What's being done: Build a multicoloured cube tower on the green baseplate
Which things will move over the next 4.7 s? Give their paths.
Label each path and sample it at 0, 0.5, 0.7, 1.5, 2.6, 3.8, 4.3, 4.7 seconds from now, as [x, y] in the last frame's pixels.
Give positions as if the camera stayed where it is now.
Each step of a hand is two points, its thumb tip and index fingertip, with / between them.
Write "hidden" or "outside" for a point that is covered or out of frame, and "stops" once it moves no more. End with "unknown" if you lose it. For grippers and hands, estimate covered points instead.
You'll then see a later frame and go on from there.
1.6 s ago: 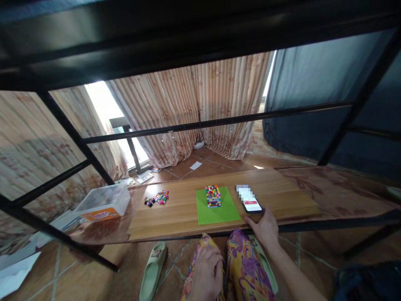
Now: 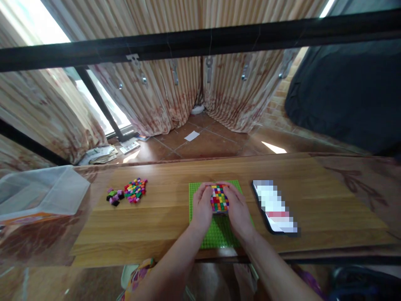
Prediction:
green baseplate: [216, 219] [216, 219] [216, 219] [216, 219] [216, 219] [212, 216] [213, 201] [236, 192]
multicoloured brick cube tower: [219, 199] [219, 199] [219, 199] [219, 199] [219, 199] [218, 193] [223, 182] [246, 169]
left hand: [213, 188]/[215, 188] [210, 187]/[215, 185] [210, 190]/[211, 182] [213, 195]/[210, 182] [218, 201]/[212, 185] [203, 205]/[202, 200] [208, 204]/[208, 198] [192, 192]/[201, 183]
right hand: [224, 187]/[217, 186] [226, 186]/[221, 180] [219, 193]/[221, 179] [218, 196]/[220, 179] [223, 205]/[222, 180] [214, 216]/[219, 179] [215, 196]/[231, 177] [236, 188]/[234, 175]

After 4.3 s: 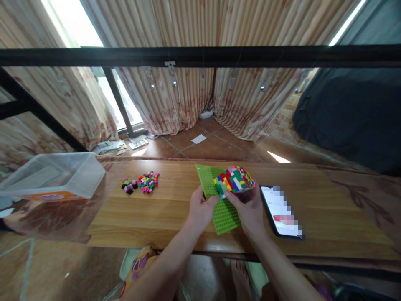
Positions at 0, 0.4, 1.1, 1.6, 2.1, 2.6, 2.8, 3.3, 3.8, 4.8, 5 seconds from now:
green baseplate: [222, 199] [245, 191] [249, 189] [221, 208] [220, 210] [217, 210] [217, 211] [218, 211] [221, 212] stops
multicoloured brick cube tower: [234, 181] [257, 171] [235, 184] [224, 190] stops
left hand: [221, 198]/[221, 193] [209, 185]/[215, 178] [188, 174]/[190, 174] [188, 176]/[187, 176] [199, 188]/[197, 183] unknown
right hand: [227, 193]/[243, 177] [248, 186]/[245, 175] [265, 187]/[254, 179] [215, 200]/[241, 184] [220, 203]/[233, 181] [222, 204]/[228, 185] [223, 204]/[229, 185] [223, 205]/[229, 185] [230, 190]/[229, 178] [239, 185]/[230, 180] [234, 186]/[227, 179]

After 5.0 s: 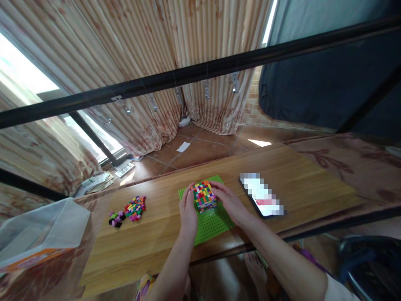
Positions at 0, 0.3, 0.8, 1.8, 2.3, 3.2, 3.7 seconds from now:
right hand: [211, 189]/[205, 183] [210, 189]/[205, 183] [209, 184]/[205, 183] [206, 182]/[205, 184] [210, 180]/[201, 177] [209, 184]/[201, 178] [208, 185]/[202, 178]

